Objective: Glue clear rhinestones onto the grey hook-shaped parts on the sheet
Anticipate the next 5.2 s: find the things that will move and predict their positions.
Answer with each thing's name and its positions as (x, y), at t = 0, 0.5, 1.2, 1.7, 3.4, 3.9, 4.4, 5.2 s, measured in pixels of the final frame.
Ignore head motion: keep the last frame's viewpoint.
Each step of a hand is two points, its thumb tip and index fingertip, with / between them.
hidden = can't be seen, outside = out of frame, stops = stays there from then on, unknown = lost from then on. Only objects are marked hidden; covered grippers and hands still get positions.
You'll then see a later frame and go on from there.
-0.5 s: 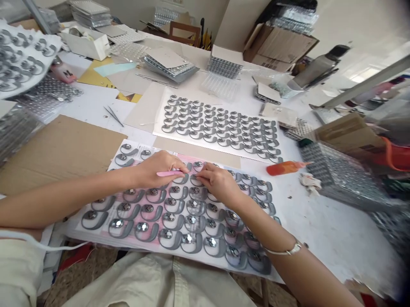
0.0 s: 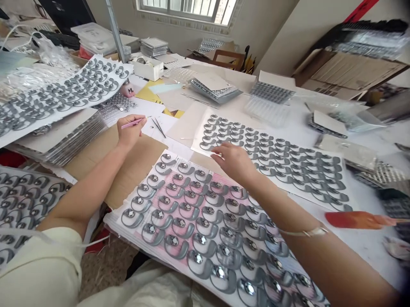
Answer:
orange glue bottle: (356, 220) (356, 220) (356, 220) (356, 220) (356, 220) (389, 232) outside outside
pink pointed pick tool: (132, 124) (127, 122) (131, 128) (131, 127) hidden hidden (362, 148) (404, 189)
crumpled white tissue: (398, 250) (398, 250) (398, 250) (398, 250) (398, 250) (398, 250) (398, 250) (372, 201)
thin wooden stick: (186, 138) (190, 134) hidden hidden hidden hidden hidden outside
left hand: (145, 120)/(145, 119) (143, 123)/(141, 120) (148, 128)/(147, 124) (149, 127)/(145, 124) unknown
right hand: (213, 154)/(209, 154) (198, 135)/(194, 137) (248, 215)/(240, 215) (255, 218)/(243, 219) (394, 257)/(398, 252) outside outside outside

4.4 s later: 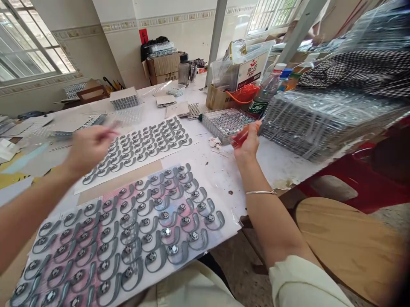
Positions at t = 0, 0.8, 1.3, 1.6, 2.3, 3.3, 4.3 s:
orange glue bottle: (243, 136) (235, 130) (148, 174) (138, 183) (148, 186) (157, 196) (151, 188)
pink pointed pick tool: (109, 132) (175, 124) (86, 168) (81, 180) (122, 184) (132, 183) (127, 180)
crumpled white tissue: (215, 143) (183, 134) (121, 162) (117, 177) (125, 173) (136, 173) hidden
left hand: (137, 141)/(138, 140) (182, 133)/(179, 134) (101, 166)/(102, 169) (100, 181)/(103, 182) (109, 185)/(111, 187) (123, 184)/(122, 187) (118, 181)/(119, 182)
right hand: (254, 122)/(244, 128) (233, 125)/(233, 130) (136, 184)/(141, 174) (121, 197)/(130, 187) (123, 201)/(141, 196) (133, 202)/(148, 204) (133, 198)/(144, 195)

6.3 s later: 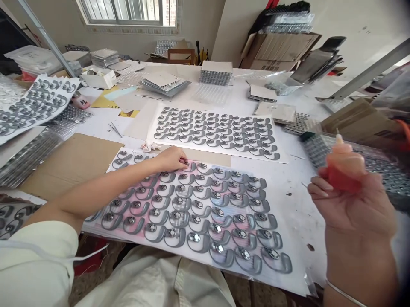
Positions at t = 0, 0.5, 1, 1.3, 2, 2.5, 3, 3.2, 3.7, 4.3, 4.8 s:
orange glue bottle: (344, 168) (259, 149) (210, 137) (208, 135) (204, 140) (201, 145) stops
pink pointed pick tool: hidden (175, 118) (166, 158) (170, 161) (169, 176) (169, 185) (169, 189) stops
left hand: (188, 168)/(183, 168) (187, 125)/(190, 131) (185, 155)/(189, 155) (183, 160)/(188, 159) (180, 166)/(186, 167) (181, 169)/(183, 171) (182, 171)/(183, 172) stops

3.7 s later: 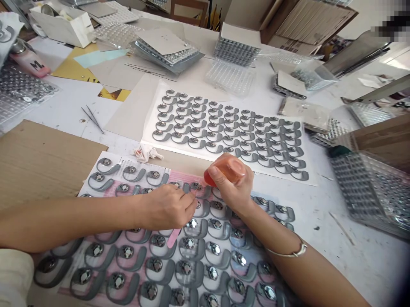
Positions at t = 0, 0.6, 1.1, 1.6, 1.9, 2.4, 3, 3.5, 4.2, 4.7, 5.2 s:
orange glue bottle: (225, 170) (231, 169) (227, 170) (230, 169) (228, 168) (226, 171) (228, 171) (229, 171) (231, 176) (231, 181) (229, 181)
pink pointed pick tool: (175, 234) (175, 234) (174, 235) (173, 234) (173, 234) (174, 233) (173, 234) (172, 234) (170, 224) (171, 217) (171, 204)
right hand: (209, 166)/(213, 175) (218, 164)/(220, 172) (212, 165)/(216, 173) (217, 163)/(219, 171) (214, 163)/(217, 171) (212, 166)/(216, 173) (213, 166)/(216, 173) (214, 166)/(217, 173) (212, 171)/(219, 179) (210, 177)/(215, 184) (210, 179)/(216, 185)

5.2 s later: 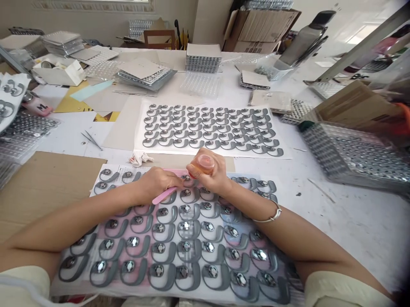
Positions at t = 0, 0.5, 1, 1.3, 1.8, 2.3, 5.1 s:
orange glue bottle: (202, 164) (203, 164) (202, 164) (210, 149) (240, 131) hidden (372, 249)
pink pointed pick tool: (165, 194) (164, 188) (163, 187) (165, 188) (159, 185) (226, 199) hidden
left hand: (178, 187)/(185, 189) (179, 185)/(184, 187) (178, 183)/(184, 186) (179, 185)/(183, 187) (180, 184)/(184, 182) (248, 203)/(238, 209) unknown
right hand: (188, 165)/(195, 169) (188, 165)/(193, 169) (186, 165)/(192, 170) (199, 140)/(204, 151) (257, 109)/(246, 124) unknown

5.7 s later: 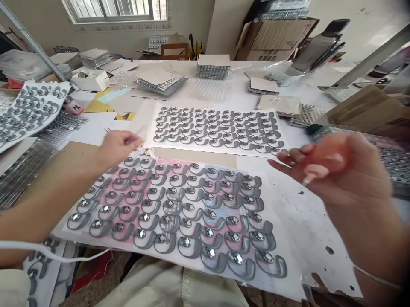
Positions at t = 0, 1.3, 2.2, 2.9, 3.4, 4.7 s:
orange glue bottle: hidden (242, 137) (226, 140) (217, 148) (212, 151) (213, 152)
pink pointed pick tool: hidden (171, 129) (184, 169) (186, 191) (186, 198) (185, 199)
left hand: (141, 144)/(138, 149) (184, 134)/(185, 139) (198, 168)/(200, 166) (194, 174)/(196, 175) stops

